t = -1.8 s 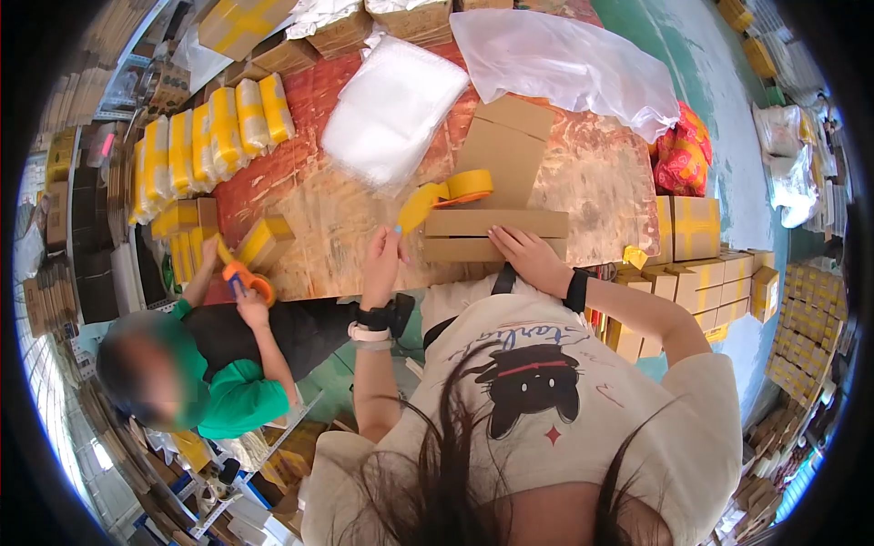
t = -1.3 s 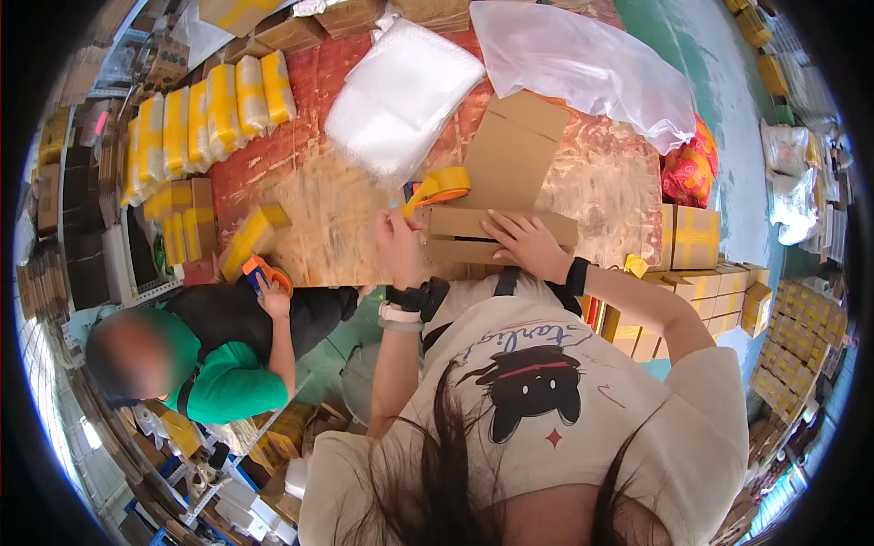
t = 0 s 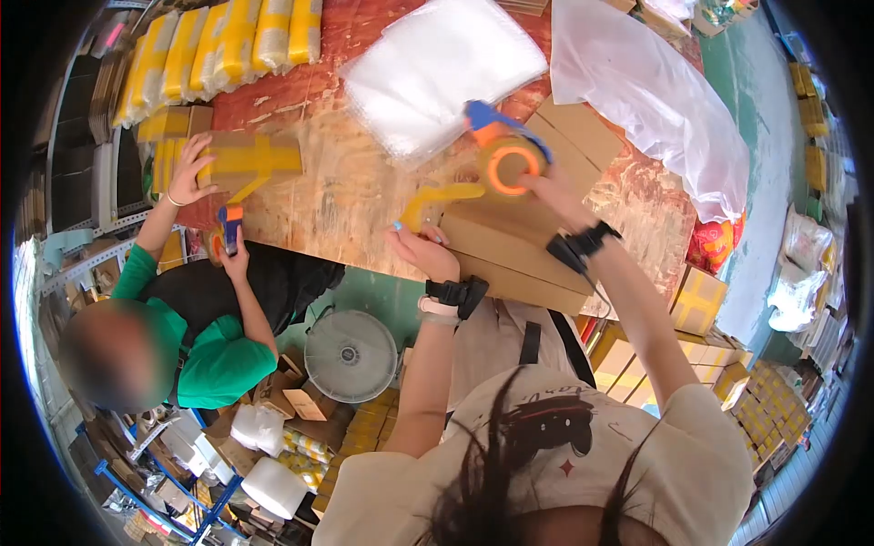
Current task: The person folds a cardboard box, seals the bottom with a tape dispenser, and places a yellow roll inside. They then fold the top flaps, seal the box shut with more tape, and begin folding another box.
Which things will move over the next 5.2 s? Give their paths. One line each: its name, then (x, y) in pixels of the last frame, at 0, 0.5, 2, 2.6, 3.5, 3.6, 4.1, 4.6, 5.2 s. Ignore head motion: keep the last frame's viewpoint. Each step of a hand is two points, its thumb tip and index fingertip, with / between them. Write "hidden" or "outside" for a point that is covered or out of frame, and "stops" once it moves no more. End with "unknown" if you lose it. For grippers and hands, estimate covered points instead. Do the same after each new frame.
orange and blue tape dispenser: (508, 150) (583, 272) (551, 287) (543, 286) (557, 282) (556, 284) (562, 278) (531, 266) (513, 260)
left hand: (397, 224)/(410, 229) (413, 219)/(424, 230) (411, 227)/(414, 240) (423, 226)/(426, 238) (408, 232)/(412, 241) (411, 230)/(414, 240) (404, 225)/(413, 236) (400, 221)/(407, 226) (396, 214)/(404, 221)
right hand: (519, 173)/(522, 154) (587, 278)/(605, 257) (555, 285)/(578, 272) (549, 282)/(574, 270) (556, 280)/(581, 266) (557, 280)/(581, 267) (550, 277)/(568, 263) (523, 248)/(531, 239) (517, 243)/(537, 229)

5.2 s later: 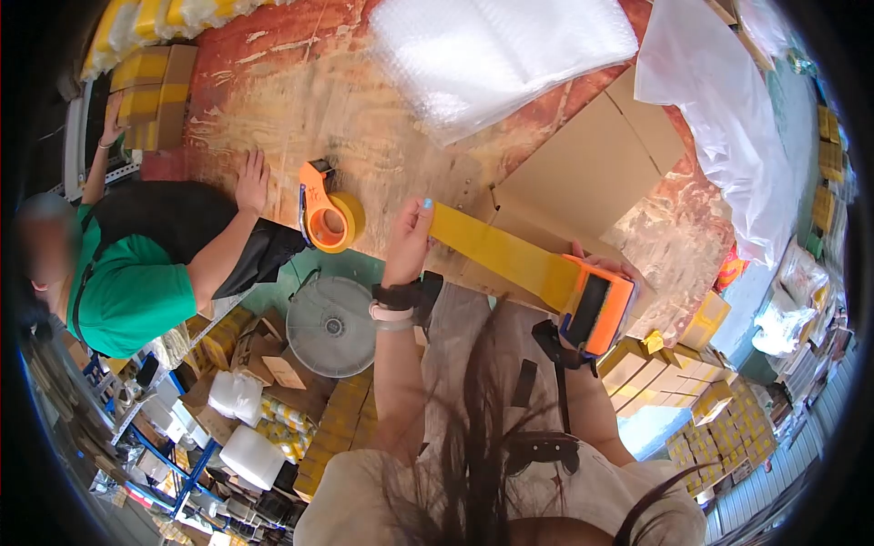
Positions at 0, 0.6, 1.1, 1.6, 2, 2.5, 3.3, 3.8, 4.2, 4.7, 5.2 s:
long brown cardboard box: (553, 246) (553, 246) (571, 292) (575, 299) (572, 304) (573, 316) (584, 321) (595, 324) (601, 332) (612, 338) (615, 323)
orange and blue tape dispenser: (595, 307) (594, 304) (590, 259) (585, 251) (595, 281) (594, 318) (620, 351) (639, 357) (638, 372) (647, 356) (659, 355)
left hand: (427, 202)/(435, 211) (468, 209)/(457, 217) (478, 259)/(476, 221) (506, 264)/(489, 222) (502, 268)/(498, 224) (520, 302)/(510, 229) (513, 302)/(536, 244) (531, 314)/(563, 259) (539, 321)/(574, 261) (555, 325)/(577, 266) (549, 301)/(573, 276)
right hand: (594, 277)/(617, 262) (599, 276)/(619, 267) (596, 273)/(615, 258) (600, 279)/(621, 260) (620, 303)/(647, 285) (617, 346)/(644, 316) (629, 390)/(657, 353) (650, 392)/(674, 364) (653, 405)/(676, 381) (656, 393)/(680, 366) (673, 391)/(695, 364)

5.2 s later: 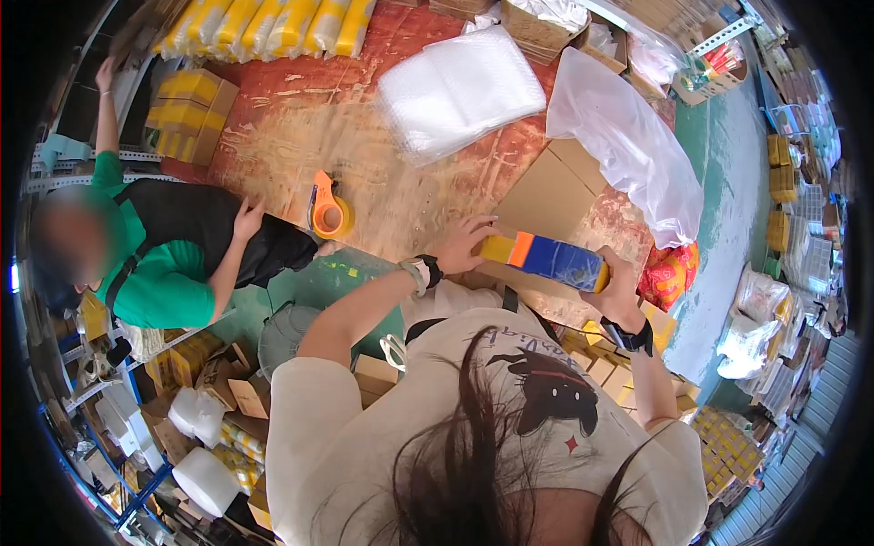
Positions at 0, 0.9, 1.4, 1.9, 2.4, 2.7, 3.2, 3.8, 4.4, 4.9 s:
long brown cardboard box: (535, 273) (536, 267) (543, 272) (545, 274) (549, 278) (548, 276) (549, 270) (549, 265) (490, 232) (480, 229)
orange and blue tape dispenser: (559, 261) (567, 283) (582, 288) (626, 315) (628, 322) (623, 318) (610, 317) (607, 315) (546, 292) (547, 286)
left hand: (484, 258)/(497, 234) (484, 263)/(495, 237) (488, 266)/(501, 239) (488, 268)/(500, 240) (487, 268)/(501, 240) (487, 269)/(500, 241) (531, 282)/(542, 245) (568, 305)/(596, 272) (498, 272)/(535, 239) (513, 285)/(545, 249)
right hand: (580, 289)/(590, 264) (584, 308)/(596, 288) (601, 315)/(609, 291) (646, 338)/(654, 318) (647, 343)/(652, 327) (636, 336)/(644, 322) (620, 333)/(629, 319) (614, 333)/(624, 316) (547, 321)/(554, 283) (555, 302)/(552, 290)

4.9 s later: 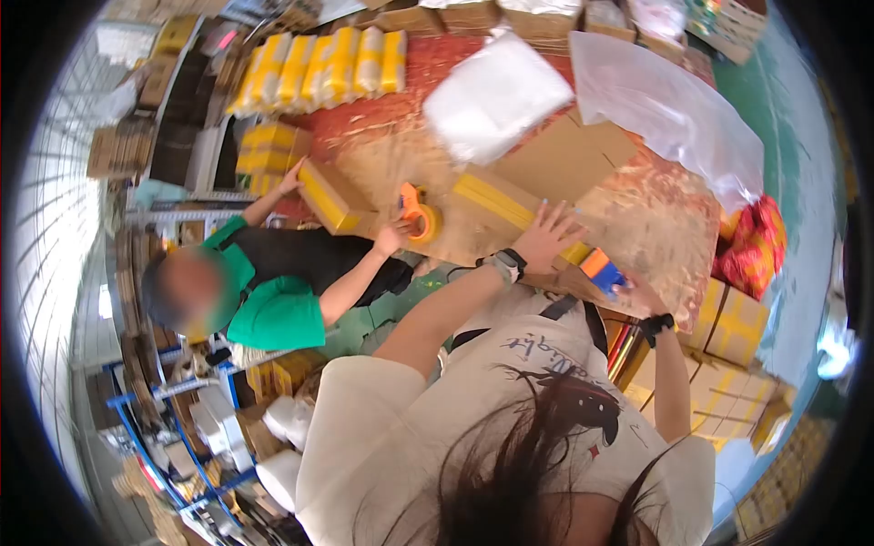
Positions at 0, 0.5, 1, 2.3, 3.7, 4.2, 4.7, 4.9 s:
long brown cardboard box: (519, 218) (522, 226) (524, 225) (521, 219) (523, 246) (583, 184) (586, 161) (583, 159)
orange and blue tape dispenser: (602, 272) (635, 284) (624, 267) (667, 262) (580, 278) stops
left hand: (561, 272)/(585, 229) (563, 277)/(582, 230) (583, 253)/(586, 227) (584, 247)/(585, 222) (453, 225)/(456, 221) (427, 204)/(406, 179) (505, 236)/(492, 155) (498, 217)/(488, 158)
right hand: (613, 288)/(611, 276) (648, 291)/(645, 282) (617, 275)/(625, 265) (641, 257)/(659, 250) (603, 247)/(611, 236) (610, 250)/(600, 245) (572, 221)/(551, 210) (584, 227)/(562, 216)

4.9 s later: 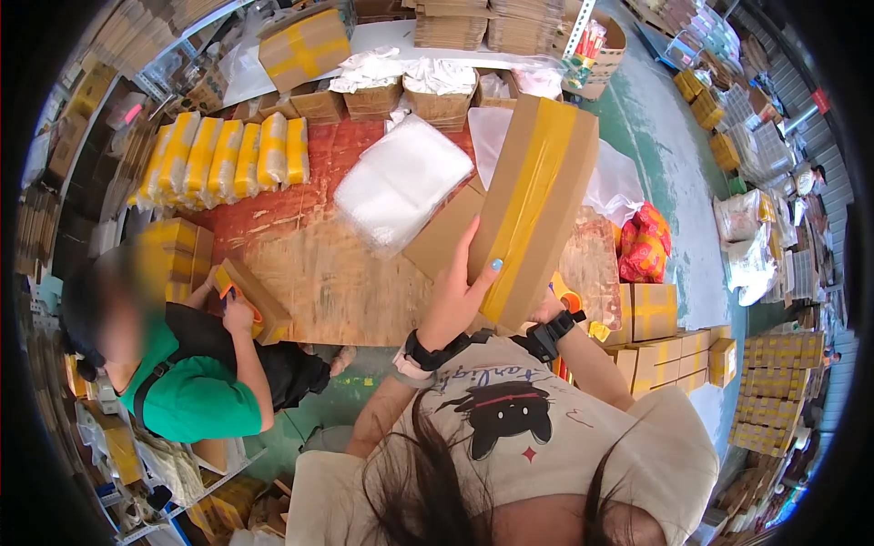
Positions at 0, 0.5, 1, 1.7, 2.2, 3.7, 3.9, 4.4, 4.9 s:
long brown cardboard box: (530, 212) (516, 202) (501, 188) (476, 183) (472, 143) (388, 263) (373, 261) (397, 247) (376, 296)
left hand: (497, 267)/(476, 220) (498, 272)/(466, 208) (456, 258)/(434, 224) outside (389, 311)/(313, 236) (353, 343)/(330, 321) (316, 345)/(297, 331) (343, 321)/(325, 297) (339, 345)/(336, 337)
right hand: (526, 270)/(503, 268) (501, 257)/(486, 249) (513, 258)/(499, 266) (496, 264)/(490, 270) (461, 234)/(453, 238) (378, 302)/(376, 307) (380, 300)/(378, 305) (387, 291)/(387, 295) (429, 295)/(434, 286)

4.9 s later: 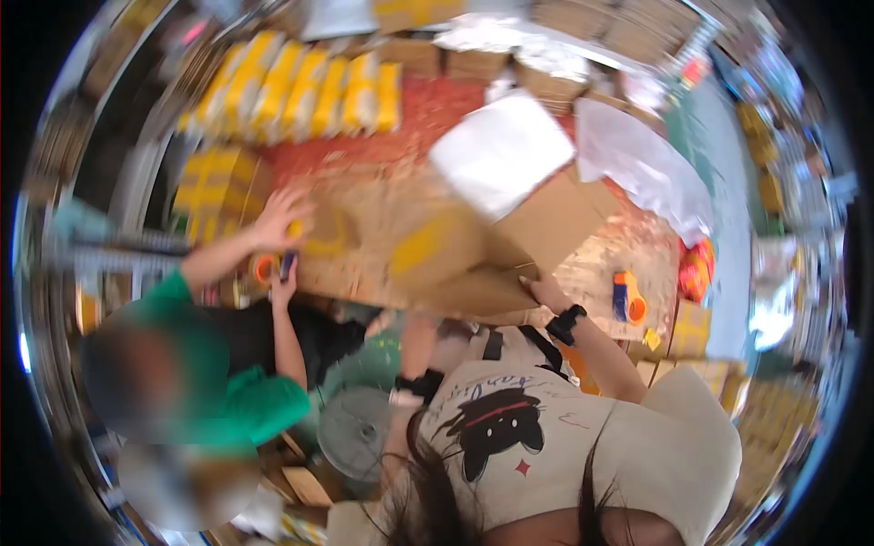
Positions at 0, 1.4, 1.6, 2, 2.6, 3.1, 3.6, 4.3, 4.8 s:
long brown cardboard box: (457, 266) (659, 243) stops
long brown cardboard box: (554, 220) (576, 208) (559, 210) (585, 238) (573, 274) (586, 267) (585, 285) (579, 281) (581, 292)
left hand: (431, 317)/(423, 305) (562, 262)/(547, 229) (545, 263)/(543, 235) (564, 294)/(558, 278) (515, 280)/(512, 270) (543, 286)/(545, 274) (526, 262)/(525, 254) (519, 279)/(505, 281) (500, 284)/(517, 273)
right hand: (524, 277)/(528, 267) (693, 266)/(708, 260) (688, 272)/(697, 261) (588, 261)/(595, 249) (575, 310)/(577, 287) (595, 247)/(620, 225) (596, 301)/(613, 273) (598, 290)/(612, 277) (619, 291)/(612, 263)

